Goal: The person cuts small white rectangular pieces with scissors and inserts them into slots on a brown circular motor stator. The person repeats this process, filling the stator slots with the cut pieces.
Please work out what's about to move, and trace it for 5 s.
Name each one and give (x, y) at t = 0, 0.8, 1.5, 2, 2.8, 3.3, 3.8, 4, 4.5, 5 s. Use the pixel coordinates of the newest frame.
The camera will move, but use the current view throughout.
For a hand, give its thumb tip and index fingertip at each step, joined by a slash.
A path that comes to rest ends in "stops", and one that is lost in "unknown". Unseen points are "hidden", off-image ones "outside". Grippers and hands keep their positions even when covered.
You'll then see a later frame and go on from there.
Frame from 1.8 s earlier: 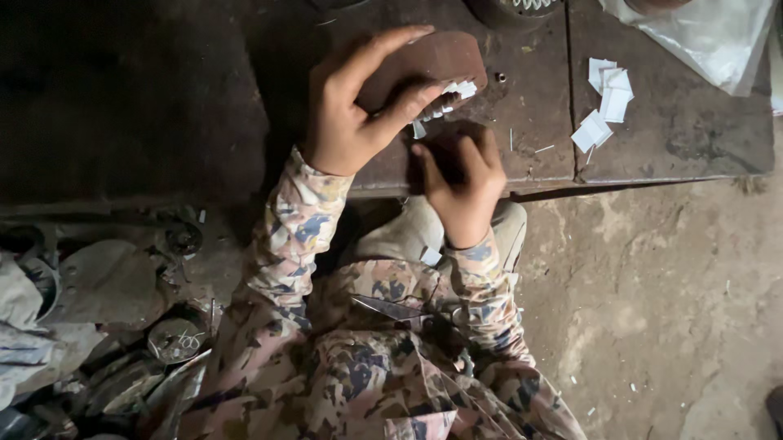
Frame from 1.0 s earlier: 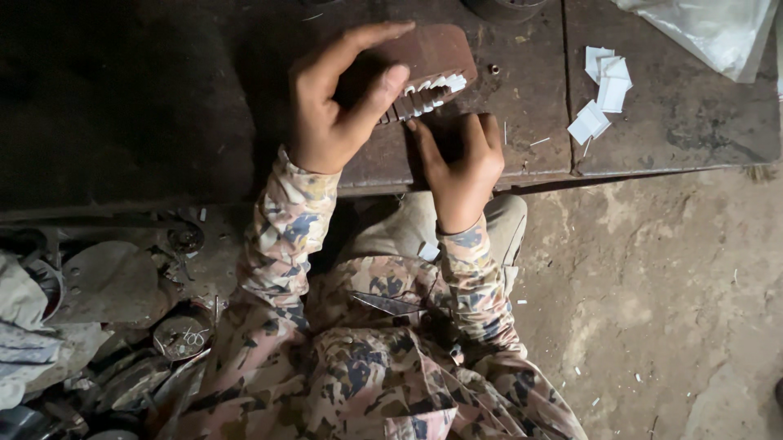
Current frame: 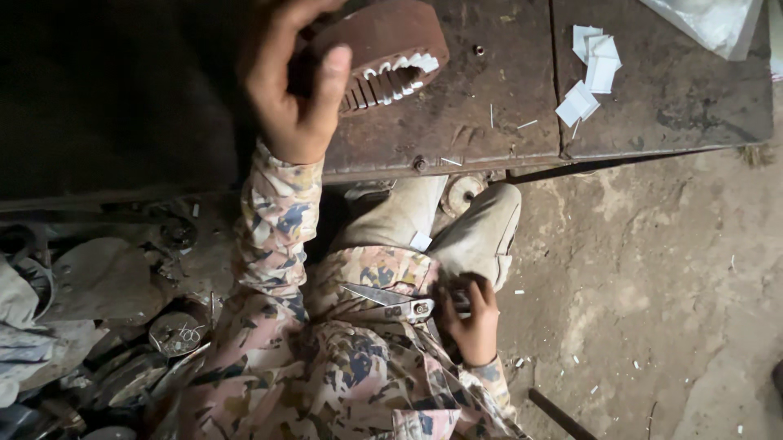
brown circular motor stator: (382, 56) (375, 79) stops
large metal scissors: (410, 307) (410, 307) (504, 300) (418, 236) (402, 248) (399, 253) stops
small white paper piece: (569, 111) (569, 111) (525, 152) (381, 179) (367, 180) (366, 193) (352, 173) (368, 171) (399, 194) (400, 194)
left hand: (342, 48)/(334, 5) (515, 179)/(520, 156) (509, 168)/(513, 162) (362, 183)/(348, 180) (383, 191)/(379, 169) (383, 205)/(378, 185) (370, 184)/(366, 166) (378, 176)/(377, 162) (401, 201)/(400, 188) (400, 202)/(396, 188)
right hand: (449, 291)/(455, 275) (459, 348)/(460, 300) (466, 342)/(454, 319) (409, 271)/(395, 267) (390, 282)/(398, 250) (387, 289)/(390, 252) (392, 299)/(388, 266) (390, 299)/(391, 262) (386, 287)/(393, 282) (385, 284)/(393, 282)

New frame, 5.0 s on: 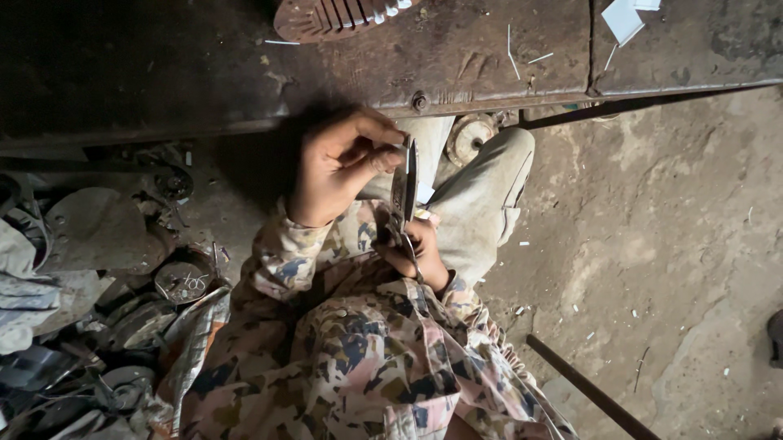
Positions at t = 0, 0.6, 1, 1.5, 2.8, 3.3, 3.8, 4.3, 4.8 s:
large metal scissors: (401, 220) (396, 215) (411, 211) (406, 215) (397, 218) (505, 144) (526, 35) (544, 19) (544, 19)
small white paper piece: (399, 152) (385, 152) (362, 148) (377, 130) (396, 153) (404, 146) (421, 150) (436, 179) (435, 190)
left hand: (399, 160)/(395, 144) (381, 151)/(369, 137) (396, 158)/(392, 137) (406, 151)/(403, 132) (398, 164)/(396, 141) (390, 152)/(385, 129) (404, 169)/(399, 152) (396, 180)/(389, 178) (405, 194)/(401, 191)
right hand: (383, 249)/(392, 247) (376, 246)/(373, 226) (397, 252)/(389, 234) (379, 258)/(381, 236) (374, 250)/(378, 240) (468, 191)/(485, 155) (477, 127)/(518, 80) (479, 200)/(488, 182) (470, 201)/(472, 188)

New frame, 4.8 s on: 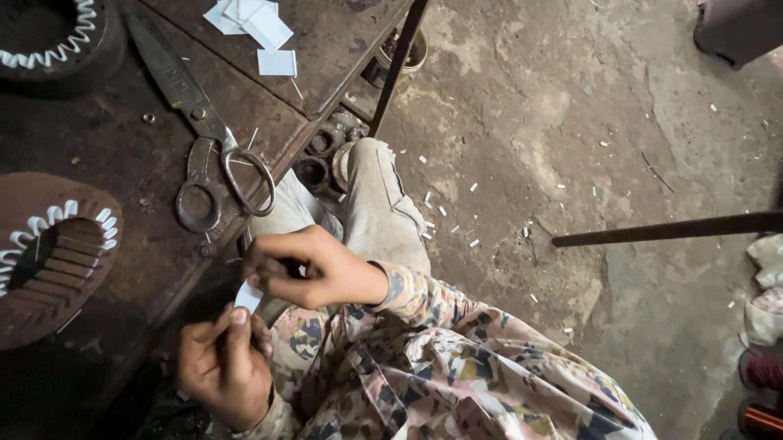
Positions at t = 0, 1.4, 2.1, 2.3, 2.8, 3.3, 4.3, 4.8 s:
brown circular motor stator: (51, 257) (22, 224) (35, 227) (37, 226) (32, 229) (22, 240) outside outside
large metal scissors: (203, 120) (203, 120) (203, 120) (203, 120) (203, 120) (203, 120) (175, 105) (221, 124)
small white paper piece: (248, 297) (103, 240) (99, 245) (95, 243) (91, 243) (76, 250) hidden hidden
left hand: (243, 315)/(237, 318) (23, 251)/outside (69, 257)/outside (73, 266)/outside (70, 273)/outside (67, 274)/outside (49, 273)/outside outside
right hand: (269, 283)/(256, 277) (118, 240)/(111, 226) (136, 259)/(111, 240) (134, 255)/(104, 244) (120, 238)/(133, 227) (106, 237)/(129, 227) (174, 184)/(171, 162) (241, 201)/(241, 160)

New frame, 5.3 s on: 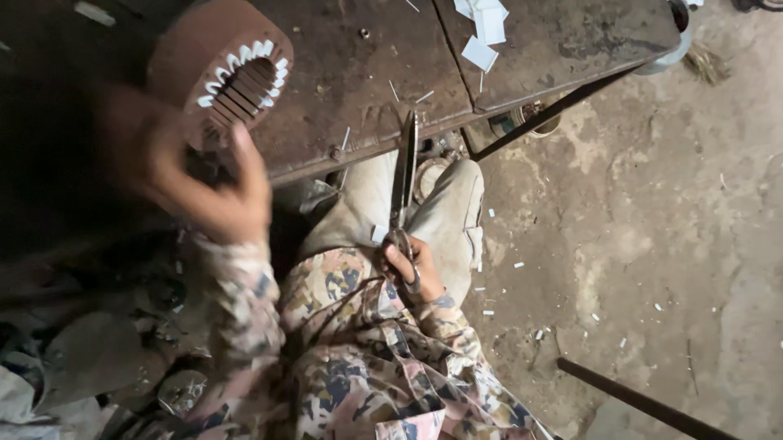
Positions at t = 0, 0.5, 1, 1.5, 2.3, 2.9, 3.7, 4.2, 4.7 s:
brown circular motor stator: (221, 73) (224, 71) (218, 79) (208, 93) stops
large metal scissors: (399, 220) (397, 222) (397, 225) (397, 223) (422, 218) (389, 223) (371, 228) (368, 230) (365, 234)
small white paper piece: (480, 54) (480, 54) (480, 54) (480, 54) (463, 94) (322, 132) (269, 158) (257, 160) (259, 157)
left hand: (239, 133)/(172, 121) (222, 99)/(134, 56) (211, 119)/(144, 66) (179, 133)/(105, 104) (466, 115)/(472, 100) (332, 157)/(312, 162) (311, 160)/(299, 147) (306, 160)/(287, 141) (303, 159)/(297, 143)
right hand: (388, 248)/(387, 256) (387, 245)/(383, 254) (385, 247)/(383, 253) (386, 248)/(383, 253) (400, 251)/(399, 252) (395, 260)/(376, 251) (367, 259)/(362, 248) (369, 267)/(363, 256) (365, 269)/(359, 256)

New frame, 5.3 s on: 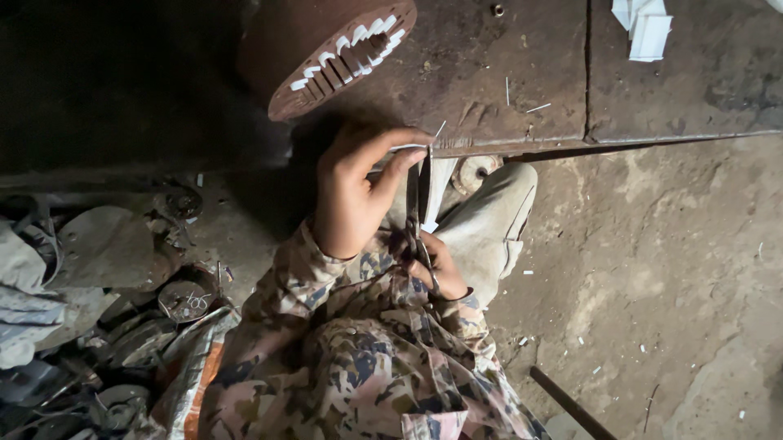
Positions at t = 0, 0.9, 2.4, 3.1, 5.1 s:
large metal scissors: (414, 226) (405, 222) (394, 229) stops
small white paper piece: (410, 148) (416, 124) (393, 153) (395, 150) (419, 154)
left hand: (415, 148)/(419, 135) (421, 124)/(426, 104) (406, 136)/(408, 117) (409, 144)/(416, 126) (407, 148)/(403, 134)
right hand: (409, 268)/(399, 244) (376, 263)/(398, 254) (370, 260)/(375, 254) (372, 262)/(362, 242) (376, 271)/(378, 270)

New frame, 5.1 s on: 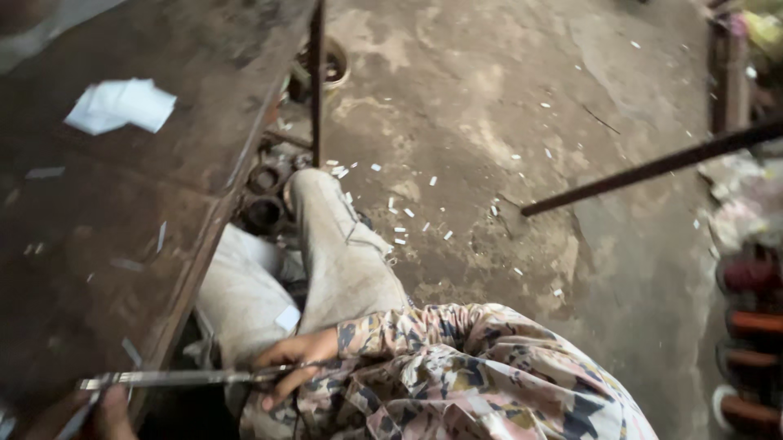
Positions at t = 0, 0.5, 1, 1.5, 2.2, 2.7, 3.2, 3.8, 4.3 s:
large metal scissors: (226, 376) (216, 381) (216, 381) (224, 376) (224, 381) (226, 377) (276, 365) outside outside
small white paper piece: (76, 419) outside outside outside outside outside outside (192, 396) (199, 393)
left hand: (114, 377)/(92, 382) (20, 439)/outside outside outside outside outside outside (186, 429)/(170, 431) (199, 419)/(200, 416)
right hand: (271, 409)/(277, 400) (257, 403)/(235, 373) (246, 418)/(237, 397) (255, 397)/(235, 402) (251, 413)/(235, 403) (256, 397)/(240, 398) (322, 367)/(289, 349) (214, 370)/(203, 358) (209, 375)/(198, 371)

